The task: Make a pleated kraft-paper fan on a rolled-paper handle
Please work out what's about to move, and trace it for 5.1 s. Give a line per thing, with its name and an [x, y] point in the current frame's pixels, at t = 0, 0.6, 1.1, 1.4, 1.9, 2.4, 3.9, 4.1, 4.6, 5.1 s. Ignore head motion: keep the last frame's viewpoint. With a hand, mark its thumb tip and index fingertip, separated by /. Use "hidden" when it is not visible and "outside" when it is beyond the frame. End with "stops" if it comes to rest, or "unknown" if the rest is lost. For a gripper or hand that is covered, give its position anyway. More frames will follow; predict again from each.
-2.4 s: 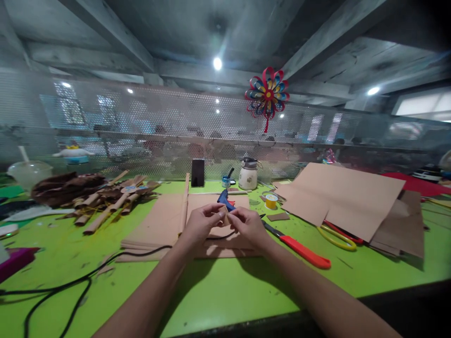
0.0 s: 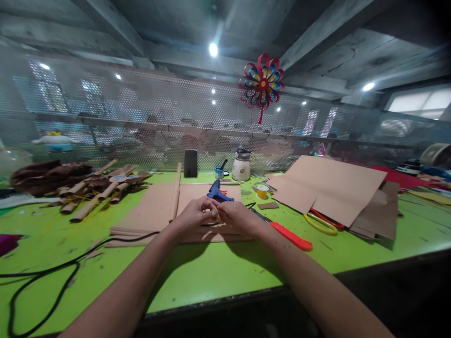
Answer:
short curled kraft-paper strip: [218, 215] [219, 217] [220, 216] [219, 211] [219, 208] [220, 204] [215, 202] [209, 201] [208, 204] [208, 205]
left hand: [220, 215]/[217, 219] [220, 214]/[220, 218] [223, 216]/[223, 219] [222, 212]/[220, 218] [217, 207]/[218, 208] [220, 205]/[220, 207] [214, 204]/[215, 208] [208, 201]/[211, 205] stops
right hand: [214, 225]/[222, 223] [220, 211]/[220, 220] [221, 213]/[224, 221] [220, 209]/[219, 215] [221, 206]/[221, 211] [221, 204]/[224, 211] [220, 204]/[222, 207] [219, 206]/[215, 203] [214, 214]/[211, 212] [216, 212]/[213, 217]

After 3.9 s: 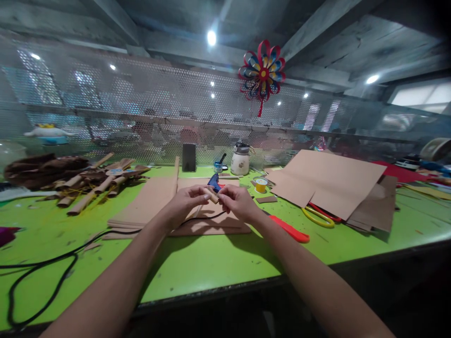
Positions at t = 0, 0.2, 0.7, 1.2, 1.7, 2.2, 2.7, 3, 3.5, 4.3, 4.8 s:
short curled kraft-paper strip: [212, 195] [206, 194] [205, 197] [205, 198] [204, 198] [207, 201] [208, 202] stops
right hand: [218, 197]/[219, 200] [217, 199]/[212, 197] [211, 207]/[208, 205] [213, 205]/[210, 210] [210, 206]/[211, 212] [210, 211]/[214, 216] [211, 214]/[215, 218] [210, 211]/[212, 217] [212, 212]/[214, 218] [210, 210]/[215, 217] [213, 209]/[216, 215]

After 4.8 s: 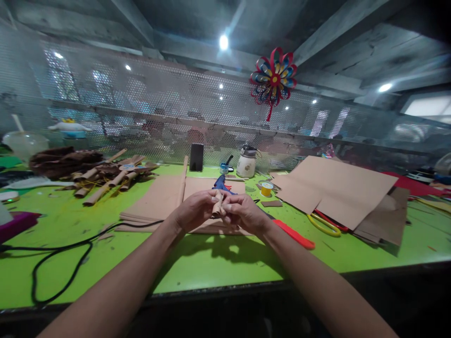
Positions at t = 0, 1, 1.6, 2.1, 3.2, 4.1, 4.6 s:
right hand: [222, 208]/[224, 214] [219, 211]/[221, 219] [221, 211]/[224, 220] [218, 207]/[221, 217] [220, 207]/[220, 213] [222, 200]/[228, 205] [226, 196]/[228, 204]

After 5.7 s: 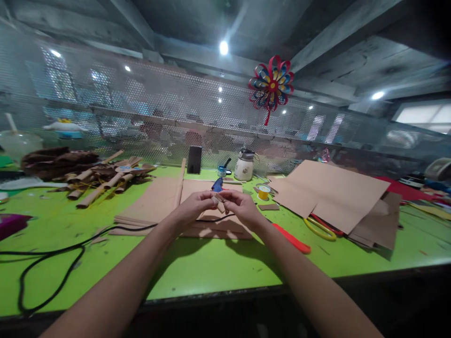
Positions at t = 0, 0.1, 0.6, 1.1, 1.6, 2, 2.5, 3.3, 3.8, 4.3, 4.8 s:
short curled kraft-paper strip: [218, 202] [219, 202] [221, 203] [224, 208] [224, 200] [223, 198] [228, 201] [251, 186] [229, 188] [211, 198] [220, 190]
left hand: [222, 204]/[223, 209] [222, 205]/[226, 210] [226, 206]/[228, 212] [228, 211]/[229, 216] [223, 202]/[226, 203] [226, 208]/[229, 209] [230, 209]/[228, 217] [227, 197]/[223, 205] [229, 201]/[222, 187] [202, 183]/[204, 186] [204, 185]/[201, 187]
right hand: [222, 204]/[216, 197] [223, 202]/[216, 198] [224, 201]/[222, 203] [223, 200]/[228, 209] [225, 193]/[224, 196] [224, 199]/[222, 202] [230, 189]/[231, 201] [249, 186]/[247, 190] [233, 193]/[232, 192] [219, 199]/[220, 192] [237, 186]/[237, 192]

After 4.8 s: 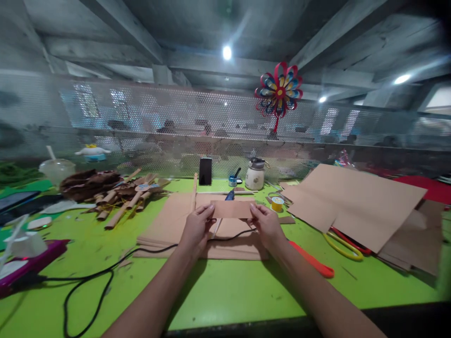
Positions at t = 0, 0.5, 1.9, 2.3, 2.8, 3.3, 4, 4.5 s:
short curled kraft-paper strip: [233, 209] [237, 211] [232, 247] [228, 235] [233, 229] [238, 245] [238, 246] [241, 252]
left hand: [217, 206]/[214, 207] [223, 213]/[218, 214] [243, 228]/[234, 234] [234, 217]/[226, 225] [234, 216]/[227, 226] [243, 228]/[238, 233] [245, 230]/[234, 236] [251, 236]/[237, 242]
right hand: [249, 206]/[250, 210] [257, 200]/[252, 205] [254, 203]/[256, 211] [249, 206]/[246, 212] [252, 245]/[251, 250] [247, 221]/[250, 231] [249, 222]/[251, 227] [260, 209]/[263, 216]

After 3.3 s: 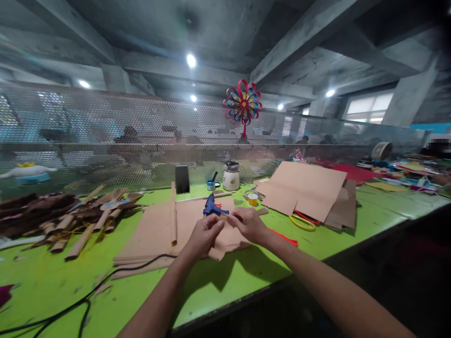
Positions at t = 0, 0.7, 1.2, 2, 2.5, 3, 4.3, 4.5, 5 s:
short curled kraft-paper strip: [224, 239] [224, 240] [227, 244] [230, 250] [229, 244] [229, 236] [227, 241] [231, 241] [248, 224]
left hand: [227, 223]/[223, 229] [229, 225]/[220, 232] [234, 228]/[223, 236] [239, 235]/[228, 243] [235, 228]/[227, 236] [237, 232]/[230, 230] [201, 224]/[206, 217] [184, 226]/[187, 221] [164, 210]/[161, 207]
right hand: [229, 217]/[233, 225] [231, 218]/[234, 221] [239, 206]/[242, 211] [241, 215]/[245, 220] [301, 249]/[307, 253] [233, 222]/[236, 236] [237, 235]/[223, 234] [238, 238]/[227, 239] [252, 228]/[245, 223]

